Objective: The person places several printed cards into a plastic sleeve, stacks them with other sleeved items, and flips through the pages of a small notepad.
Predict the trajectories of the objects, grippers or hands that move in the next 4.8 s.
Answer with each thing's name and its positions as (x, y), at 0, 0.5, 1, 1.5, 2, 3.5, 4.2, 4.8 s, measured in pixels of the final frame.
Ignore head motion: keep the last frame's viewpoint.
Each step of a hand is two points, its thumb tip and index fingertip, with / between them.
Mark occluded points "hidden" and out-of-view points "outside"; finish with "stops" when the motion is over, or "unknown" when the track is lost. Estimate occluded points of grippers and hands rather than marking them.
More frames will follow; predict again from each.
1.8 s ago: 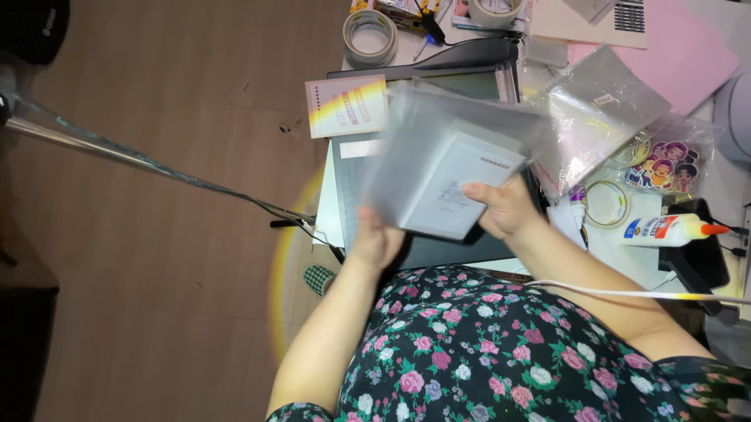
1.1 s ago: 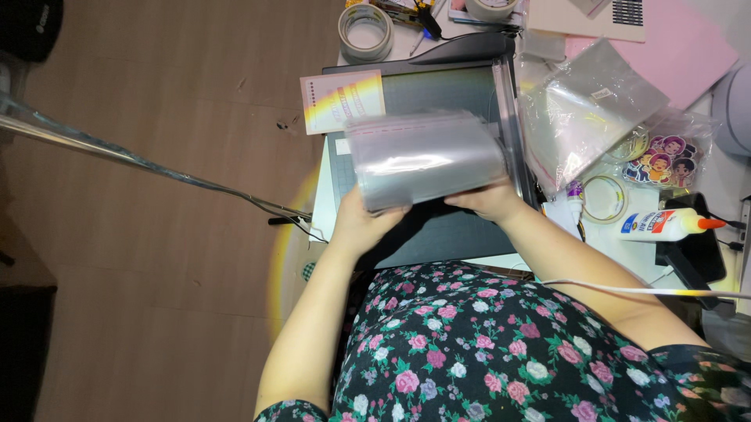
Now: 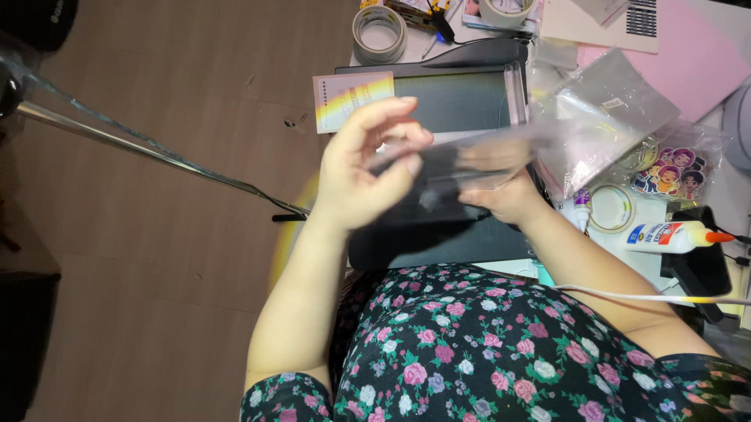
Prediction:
stack of printed cards in clear plastic sleeves: (460, 176) (450, 203) (429, 196) (447, 137) (452, 152) (446, 174) (450, 170) (474, 104)
left hand: (424, 162)/(408, 102) (421, 190)/(413, 155) (386, 167)/(405, 177) (442, 185)/(405, 174) (409, 193)/(381, 166) (407, 213)/(369, 178) (402, 206)/(378, 186) (441, 145)/(420, 144)
right hand: (454, 198)/(466, 165) (459, 195)/(461, 180) (451, 199)/(446, 188) (455, 171)/(449, 152) (548, 144)/(538, 118) (506, 177)/(518, 158) (504, 166)/(512, 162) (527, 55)/(525, 46)

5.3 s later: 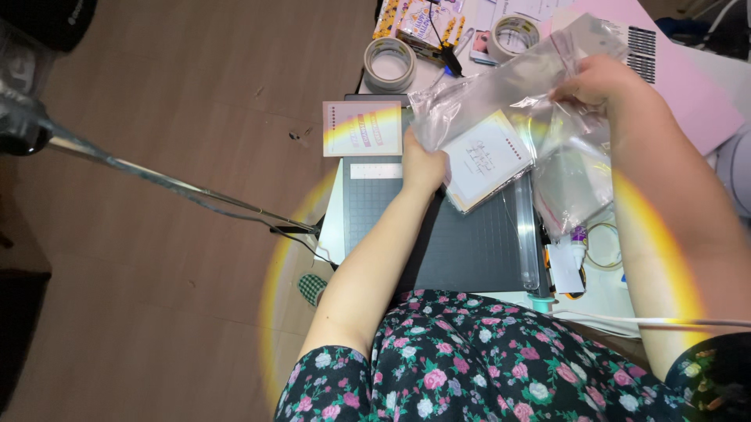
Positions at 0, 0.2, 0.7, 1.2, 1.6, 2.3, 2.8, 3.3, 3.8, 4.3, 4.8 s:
small pink printed notepad: (363, 128) (363, 128) (363, 128) (363, 128) (366, 130) (435, 210) (434, 260) (432, 278) (445, 280) (456, 276) (458, 270)
left hand: (436, 160)/(417, 123) (435, 140)/(407, 121) (454, 159)/(466, 136) (471, 183)/(459, 140) (344, 147)/(310, 141) (418, 215)/(399, 183) (427, 267)/(397, 221) (443, 279)/(377, 220) (429, 285)/(365, 228) (413, 287)/(402, 267) (394, 284)/(423, 240)
right hand: (551, 97)/(561, 95) (561, 103)/(573, 100) (566, 110)/(573, 102) (518, 101)/(562, 57) (464, 167)/(464, 151) (451, 210)/(454, 190) (451, 257)/(460, 249) (452, 274)/(462, 270) (470, 275)/(480, 266) (477, 272)/(487, 263) (485, 248)/(487, 230)

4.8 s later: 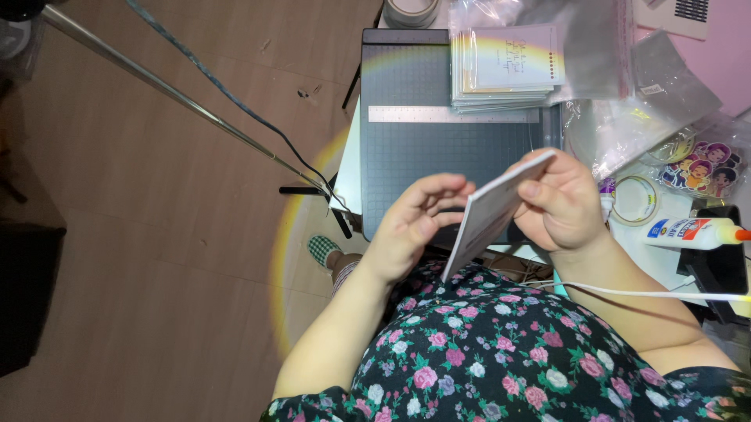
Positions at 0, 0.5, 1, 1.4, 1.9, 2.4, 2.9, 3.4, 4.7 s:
small pink printed notepad: (495, 211) (446, 185) (425, 183) (424, 184) (432, 185) (430, 182) (438, 185) stops
left hand: (433, 221)/(460, 179) (400, 173)/(451, 155) (386, 162)/(447, 156) (387, 168)/(449, 159) (398, 171)/(453, 158) (393, 168)/(452, 152) (400, 170)/(450, 153) (405, 169)/(451, 151) (396, 171)/(456, 155)
right hand: (522, 190)/(525, 170) (473, 183)/(487, 138) (456, 240)/(459, 219) (460, 242)/(462, 221) (494, 217)/(482, 211) (466, 233)/(467, 225) (487, 219)/(494, 199) (486, 217)/(497, 194) (483, 220)/(464, 239)

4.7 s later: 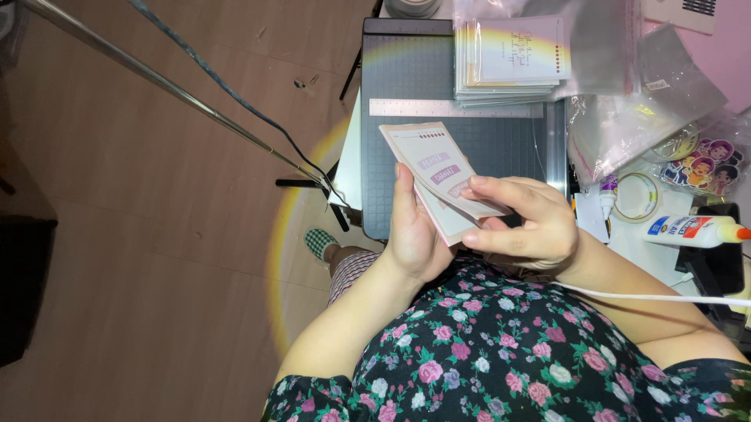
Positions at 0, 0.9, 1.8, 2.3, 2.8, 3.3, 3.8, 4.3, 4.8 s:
small pink printed notepad: (440, 178) (450, 169) (464, 160) (464, 163) (464, 170) (456, 159) (449, 151) stops
left hand: (398, 167)/(459, 151) (426, 179)/(463, 159) (475, 234)/(448, 168) (468, 236)/(443, 171) (437, 215)/(430, 169) (440, 209)/(457, 183) (467, 211)/(456, 190) (466, 213)/(456, 190) (458, 210)/(457, 194)
right hand: (487, 220)/(468, 240) (471, 224)/(471, 207) (476, 227)/(480, 218) (484, 231)/(489, 220) (517, 199)/(532, 173) (498, 180)/(506, 159) (469, 210)/(472, 197) (471, 214)/(476, 195) (472, 206)/(476, 189)

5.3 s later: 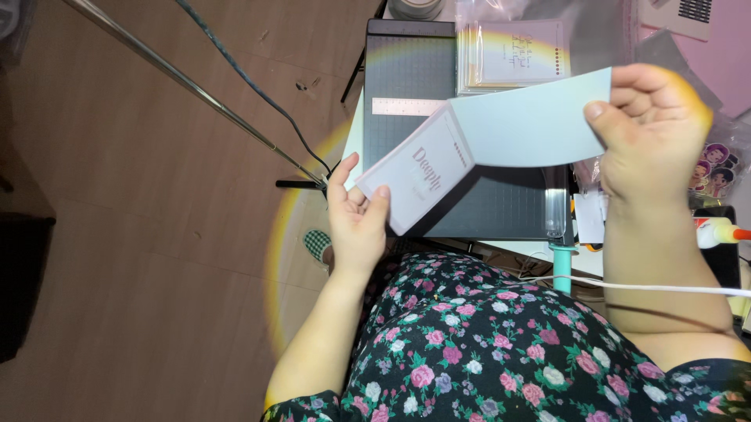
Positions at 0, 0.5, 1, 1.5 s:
small pink printed notepad: (440, 158) (441, 169) (470, 186) (451, 214)
left hand: (383, 190)/(355, 160) (366, 185)/(349, 158) (432, 195)/(435, 179) (430, 198)/(435, 193)
right hand: (589, 103)/(613, 75) (612, 97)/(631, 89) (553, 160)/(551, 165) (590, 102)/(614, 94)

